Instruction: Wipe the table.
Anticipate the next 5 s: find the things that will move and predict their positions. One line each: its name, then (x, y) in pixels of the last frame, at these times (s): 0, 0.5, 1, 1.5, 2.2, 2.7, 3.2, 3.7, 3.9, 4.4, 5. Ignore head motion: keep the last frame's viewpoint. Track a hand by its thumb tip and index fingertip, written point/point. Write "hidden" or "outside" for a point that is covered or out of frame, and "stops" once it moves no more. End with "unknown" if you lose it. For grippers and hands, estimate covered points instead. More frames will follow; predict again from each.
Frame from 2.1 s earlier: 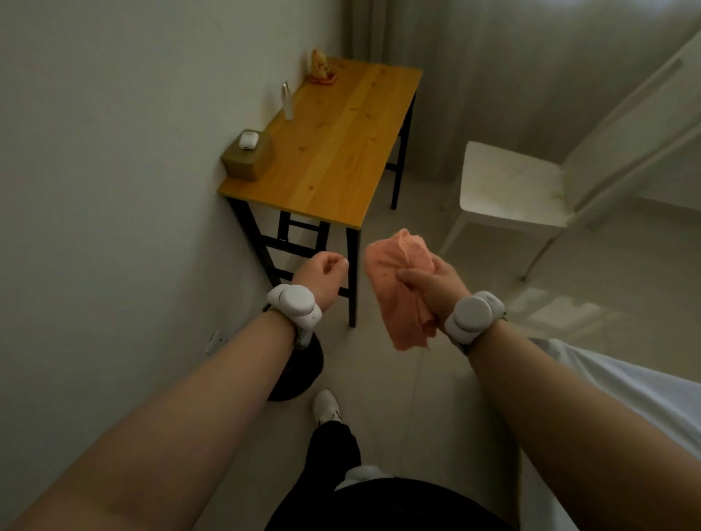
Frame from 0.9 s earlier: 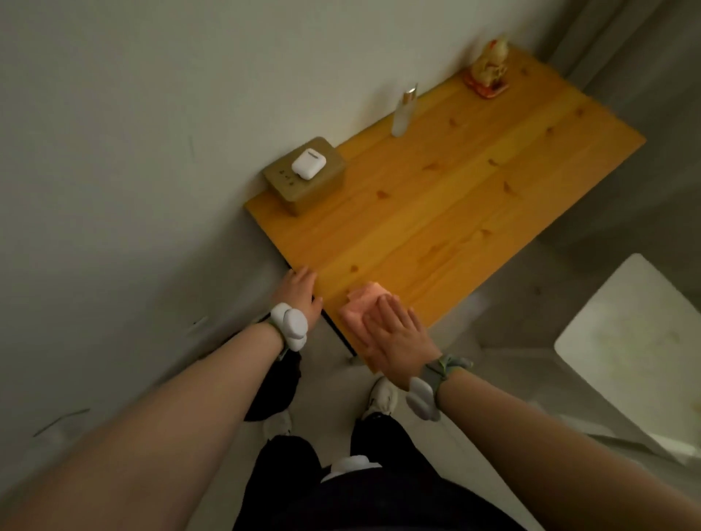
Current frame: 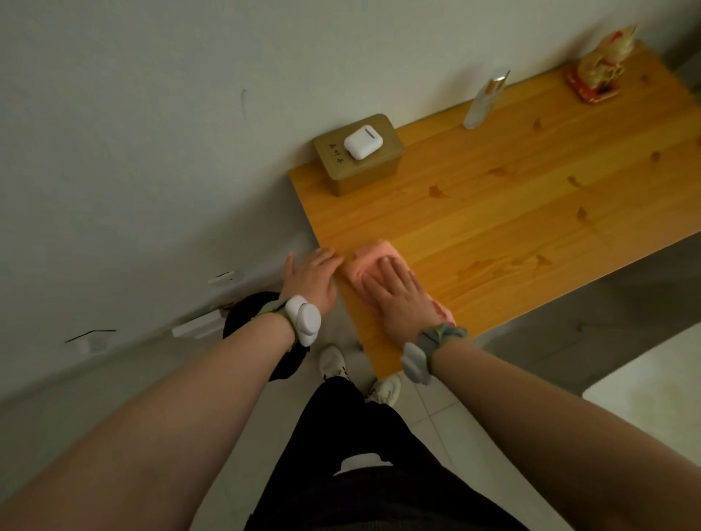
pink cleaning cloth: (381, 276) (402, 260) (396, 216) (398, 213) (404, 218) (317, 186) (428, 152) (432, 162) (434, 139) (461, 173) (447, 190)
gold tin box with white earbud case: (359, 153) (359, 153) (359, 153) (359, 155) (345, 171) (263, 216) (335, 181) (368, 159) (371, 161) (371, 153) (372, 154)
left hand: (328, 275)/(339, 250) (310, 259)/(320, 226) (319, 223)/(308, 186) (362, 184)/(326, 137) (348, 203)/(306, 162) (273, 251)/(215, 220) (338, 214)/(293, 174) (368, 191)/(329, 145) (368, 193)/(331, 145) (365, 192)/(327, 141) (374, 282)/(349, 253)
right hand: (377, 301)/(364, 268) (398, 287)/(389, 251) (397, 267)/(386, 207) (405, 260)/(388, 205) (405, 245)/(388, 220) (315, 214)/(302, 190) (418, 189)/(418, 139) (430, 209)/(423, 153) (424, 174)/(421, 132) (457, 220)/(452, 166) (453, 241)/(436, 185)

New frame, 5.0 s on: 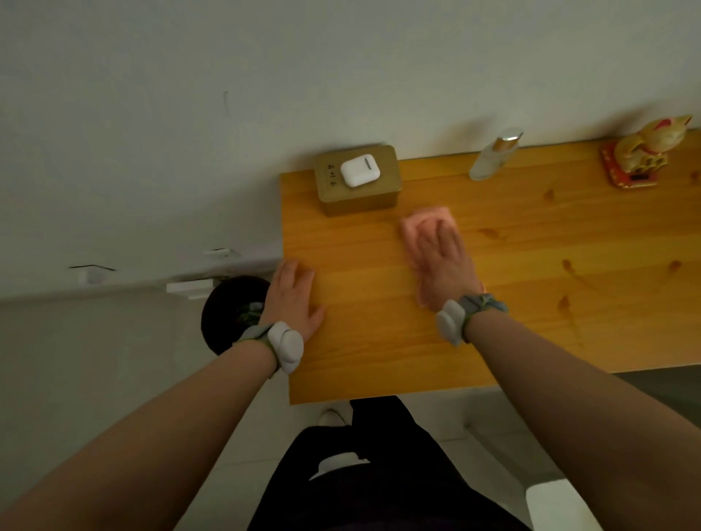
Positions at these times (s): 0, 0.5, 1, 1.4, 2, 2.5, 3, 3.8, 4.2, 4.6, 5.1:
pink cleaning cloth: (428, 235) (337, 316) (316, 359) (428, 344) (463, 319) (515, 286) (529, 224) (507, 224) (491, 202) (512, 208) (449, 178)
frosted glass bottle with gold cap: (495, 154) (495, 154) (495, 154) (495, 154) (495, 154) (495, 154) (495, 154) (495, 154) (495, 154) (498, 153) (448, 150)
left hand: (325, 305)/(310, 269) (300, 362)/(288, 321) (277, 407)/(284, 380) (319, 385)/(318, 347) (426, 333)/(417, 288) (439, 308)/(419, 268) (429, 291)/(420, 266) (429, 226)/(424, 199) (488, 174)/(472, 138) (499, 159)/(486, 144) (448, 157)/(437, 146)
right hand: (421, 288)/(419, 227) (343, 343)/(323, 311) (319, 393)/(296, 358) (434, 380)/(418, 334) (468, 356)/(457, 313) (512, 317)/(496, 283) (508, 277)/(517, 219) (491, 261)/(490, 219) (487, 264)/(481, 201) (512, 242)/(496, 210) (453, 219)/(431, 179)

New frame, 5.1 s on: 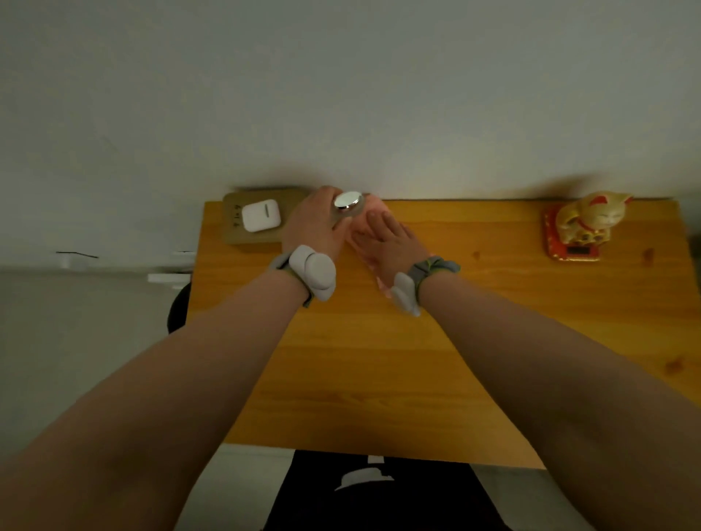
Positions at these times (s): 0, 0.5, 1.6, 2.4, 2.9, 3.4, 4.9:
pink cleaning cloth: (372, 224) (513, 239) (510, 265) (473, 331) (561, 387) (536, 410) (682, 326)
frosted glass bottle with gold cap: (348, 206) (428, 220) (439, 216) stops
left hand: (347, 213)/(340, 200) (429, 229)/(425, 209) (435, 249)/(419, 206) (421, 385)/(418, 338) (412, 443)/(416, 356) (428, 410)/(417, 353) (577, 352)/(566, 300)
right hand: (373, 268)/(353, 224) (481, 264)/(502, 230) (491, 310)/(502, 254) (459, 363)/(457, 326) (536, 414)/(541, 366) (520, 447)/(521, 400) (650, 351)/(669, 314)

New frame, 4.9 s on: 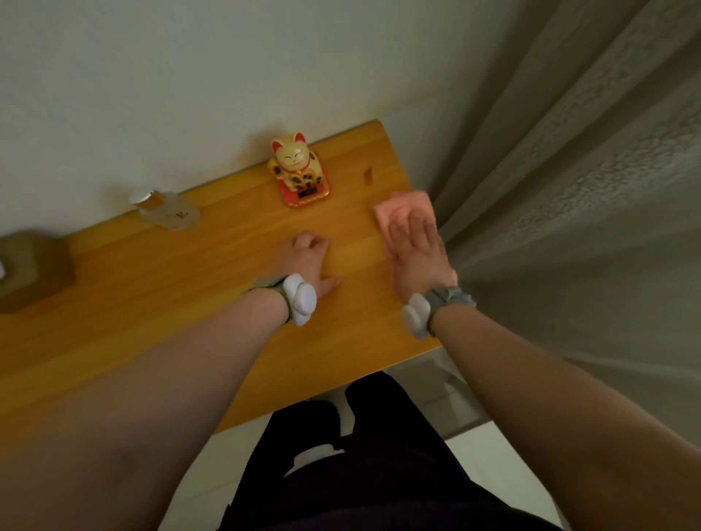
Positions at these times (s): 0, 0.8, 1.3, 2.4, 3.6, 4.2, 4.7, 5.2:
pink cleaning cloth: (406, 222) (359, 200) (364, 186) (301, 181) (336, 254) (377, 278) (447, 301) (336, 319)
gold lucky cat figurine: (298, 170) (298, 167) (303, 169) (239, 208) (286, 171) stops
left hand: (339, 278)/(323, 237) (298, 184)/(268, 137) (302, 171)/(281, 135) (240, 210)/(213, 181) (290, 241)/(254, 204) (308, 306)/(300, 270) (282, 350)/(291, 303) (273, 338)/(277, 301)
right hand: (394, 253)/(396, 216) (348, 227)/(346, 189) (354, 217)/(350, 180) (320, 229)/(293, 177) (336, 290)/(324, 261) (356, 302)/(362, 270) (415, 324)/(448, 284) (327, 348)/(333, 311)

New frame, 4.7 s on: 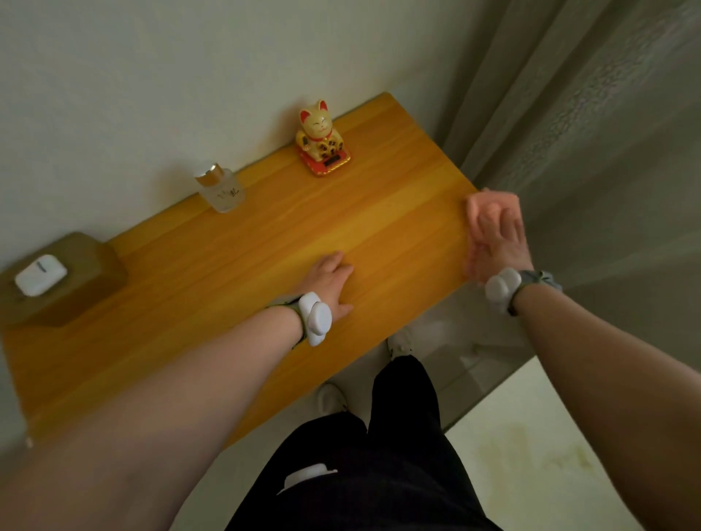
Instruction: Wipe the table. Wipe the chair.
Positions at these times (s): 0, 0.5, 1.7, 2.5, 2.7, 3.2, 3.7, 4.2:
pink cleaning cloth: (493, 222) (399, 260) (253, 300) (231, 384) (241, 396) (424, 472) (500, 515) (477, 469)
left hand: (351, 303)/(348, 261) (343, 291)/(338, 258) (181, 402)/(172, 373) (177, 438)/(170, 402) (210, 442)/(204, 402) (361, 472)/(364, 432) (446, 488)/(452, 457) (432, 454)/(440, 430)
right hand: (469, 251)/(489, 210) (396, 289)/(394, 254) (251, 331)/(239, 301) (248, 420)/(222, 386) (273, 430)/(235, 401) (436, 489)/(435, 451) (509, 519)/(510, 493) (459, 483)/(477, 461)

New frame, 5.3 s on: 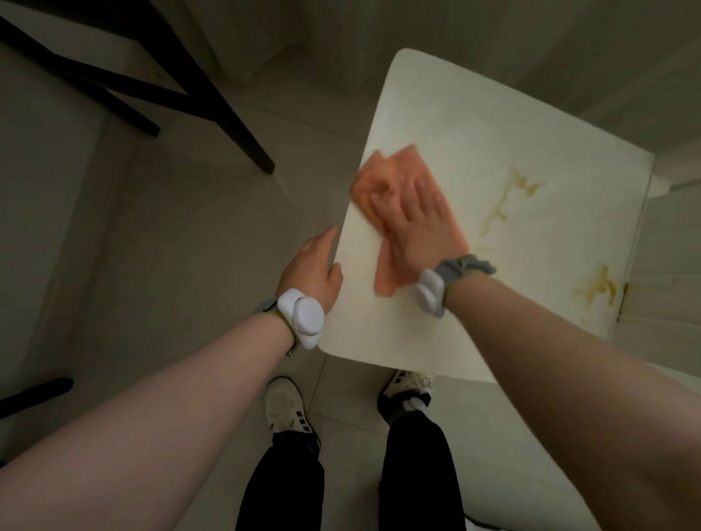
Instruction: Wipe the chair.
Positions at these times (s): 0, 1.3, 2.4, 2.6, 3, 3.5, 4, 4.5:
pink cleaning cloth: (401, 208) (430, 109) (492, 179) (540, 144) (524, 179) (598, 209) (614, 198) (590, 300)
left hand: (336, 261)/(332, 222) (378, 216)/(364, 152) (460, 220)/(438, 154) (461, 243)/(453, 152) (465, 249)/(454, 158) (514, 259)/(512, 173) (520, 258)/(513, 179) (510, 309)/(511, 233)
right hand: (387, 238)/(377, 189) (408, 136)/(405, 90) (469, 199)/(483, 158) (516, 157)/(531, 120) (500, 192)/(513, 148) (565, 216)/(599, 190) (585, 203)/(616, 174) (561, 308)/(597, 282)

